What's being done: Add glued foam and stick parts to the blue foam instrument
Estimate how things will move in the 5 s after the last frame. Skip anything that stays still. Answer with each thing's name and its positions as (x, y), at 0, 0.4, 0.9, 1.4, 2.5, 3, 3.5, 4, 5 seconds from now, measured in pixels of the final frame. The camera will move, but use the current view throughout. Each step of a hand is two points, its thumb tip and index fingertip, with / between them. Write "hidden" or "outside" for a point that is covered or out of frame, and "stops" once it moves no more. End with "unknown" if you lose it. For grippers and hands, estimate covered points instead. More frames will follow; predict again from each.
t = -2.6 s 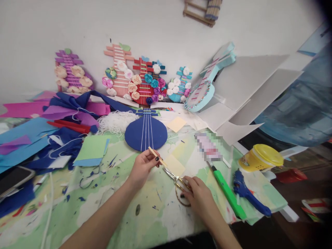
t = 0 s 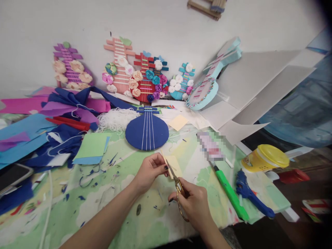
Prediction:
gold scissors: (178, 185) (179, 185) (179, 184) (177, 183) (178, 185) (185, 183) (186, 183) stops
paper-covered wooden stick: (167, 165) (169, 168) (171, 170) (172, 172) (172, 172) (170, 169) (170, 170) (169, 166) (169, 167)
left hand: (171, 166)/(165, 168) (174, 170)/(167, 170) (175, 173)/(169, 172) (176, 175)/(170, 174) (178, 178)/(171, 176) (174, 171)/(170, 170) (173, 169)/(171, 169) (171, 167)/(170, 166) (164, 156)/(169, 160)
right hand: (175, 193)/(173, 192) (174, 192)/(173, 189) (175, 190)/(173, 188) (173, 190)/(172, 182) (179, 192)/(173, 176) (179, 188)/(179, 173) (182, 186)/(180, 175) (179, 179)/(180, 172) (178, 178)/(180, 172)

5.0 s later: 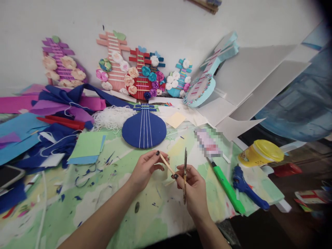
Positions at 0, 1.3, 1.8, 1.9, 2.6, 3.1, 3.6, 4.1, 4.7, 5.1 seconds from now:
paper-covered wooden stick: (167, 164) (155, 156) (155, 156) (155, 156) (157, 158) (158, 160) (158, 161) (159, 160) stops
left hand: (161, 153)/(166, 157) (162, 161)/(160, 158) (164, 161)/(161, 160) (164, 162)/(161, 161) (165, 163)/(163, 161) (166, 166)/(163, 163) stops
right hand: (175, 174)/(178, 168) (176, 183)/(181, 175) (178, 183)/(181, 172) (178, 183)/(181, 172) (180, 183)/(185, 173) (181, 183)/(186, 172) (180, 183)/(183, 172) (180, 183)/(184, 173) (176, 187)/(182, 173) (175, 187)/(181, 172)

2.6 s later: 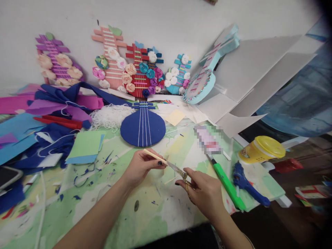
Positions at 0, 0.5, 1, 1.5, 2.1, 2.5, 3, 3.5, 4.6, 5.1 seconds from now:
gold scissors: (184, 176) (184, 177) (182, 177) (183, 177) (180, 177) (180, 177) (181, 178) (179, 177) (178, 175) (176, 173)
paper-covered wooden stick: (155, 156) (156, 158) (156, 160) (158, 159) (158, 160) (159, 159) (160, 158) (160, 160) stops
left hand: (164, 162)/(162, 159) (165, 165)/(162, 162) (165, 166)/(162, 164) (166, 166)/(163, 163) (166, 166)/(163, 163) (167, 165)/(162, 162) (168, 169)/(165, 163) (168, 170)/(164, 163) (171, 171)/(166, 163) (173, 171)/(167, 164)
right hand: (180, 182)/(185, 171) (181, 181)/(186, 170) (179, 181)/(183, 170) (179, 181)/(184, 171) (175, 185)/(181, 171) (174, 186)/(180, 171) (174, 186)/(180, 173) (172, 188)/(180, 171) (171, 183)/(180, 168) (170, 181)/(179, 167)

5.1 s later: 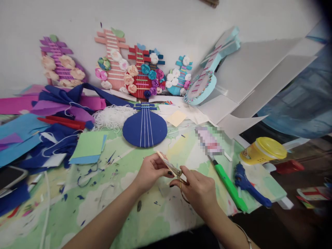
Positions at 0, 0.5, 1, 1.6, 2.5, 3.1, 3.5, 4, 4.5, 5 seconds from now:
gold scissors: (179, 174) (176, 173) (177, 174) (182, 178) (175, 173) (173, 175) (175, 176) (186, 169) (187, 169) (191, 169)
paper-covered wooden stick: (165, 162) (164, 162) (165, 163) (165, 163) (165, 165) (165, 169) (167, 170) (167, 167) (163, 162) (164, 160)
left hand: (176, 171)/(169, 165) (176, 173)/(171, 168) (177, 174)/(174, 170) (178, 174)/(172, 167) (177, 174)/(175, 170) (174, 179)/(173, 176) (174, 180)/(171, 177) (175, 172)/(173, 171) (169, 165)/(173, 166) (169, 162)/(169, 162)
right hand: (172, 181)/(182, 168) (172, 179)/(180, 168) (173, 178)/(181, 170) (183, 183)/(183, 171) (183, 180)/(176, 164) (184, 179)/(174, 165) (183, 181)/(175, 166) (189, 176)/(187, 159) (181, 172)/(184, 162) (193, 176)/(191, 165)

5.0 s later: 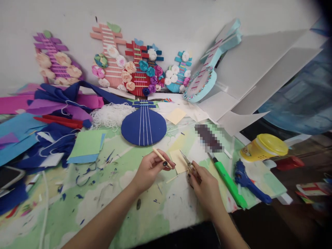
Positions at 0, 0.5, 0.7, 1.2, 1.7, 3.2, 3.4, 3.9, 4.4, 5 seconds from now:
blue hot glue gun: (246, 182) (246, 182) (245, 179) (261, 181) hidden (205, 190) (205, 190) (205, 192) (205, 193) (208, 192)
paper-covered wooden stick: (162, 158) (165, 161) (166, 155) (168, 160) (171, 161) (167, 166) stops
left hand: (168, 160)/(168, 160) (170, 163)/(172, 154) (168, 160)/(173, 154) (167, 162)/(175, 162) (167, 163)/(174, 165) (169, 168)/(176, 163) (169, 167)/(175, 166) (168, 169)/(172, 171) stops
right hand: (192, 174)/(191, 163) (250, 181)/(250, 171) (249, 189)/(248, 177) (256, 190)/(259, 182) unknown

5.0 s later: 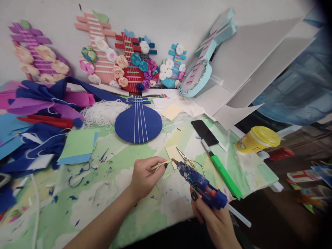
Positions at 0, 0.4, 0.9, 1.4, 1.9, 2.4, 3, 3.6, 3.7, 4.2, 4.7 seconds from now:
blue hot glue gun: (202, 185) (203, 187) (199, 197) (191, 196) (194, 193) (195, 193) (241, 175) (238, 169) stops
paper-covered wooden stick: (161, 164) (162, 163) (161, 164) (162, 164) (162, 164) (164, 164) (161, 160) (167, 156) (168, 157) (168, 153) (172, 156)
left hand: (164, 165)/(168, 167) (164, 164)/(169, 166) (164, 164)/(168, 167) (164, 165)/(168, 168) (163, 166)/(168, 168) (164, 166)/(169, 167) (165, 159)/(168, 161) (166, 160)/(170, 158) (166, 160)/(171, 159) (164, 158)/(169, 158) (166, 162)/(173, 160)
right hand: (195, 197)/(192, 187) (197, 200)/(193, 188) (193, 201)/(188, 188) (189, 201)/(185, 190) (191, 198)/(187, 188) (194, 198)/(191, 187) (247, 186)/(242, 174) (228, 164)/(223, 157) (201, 165)/(197, 158) (170, 152)/(172, 150) (172, 153)/(175, 152)

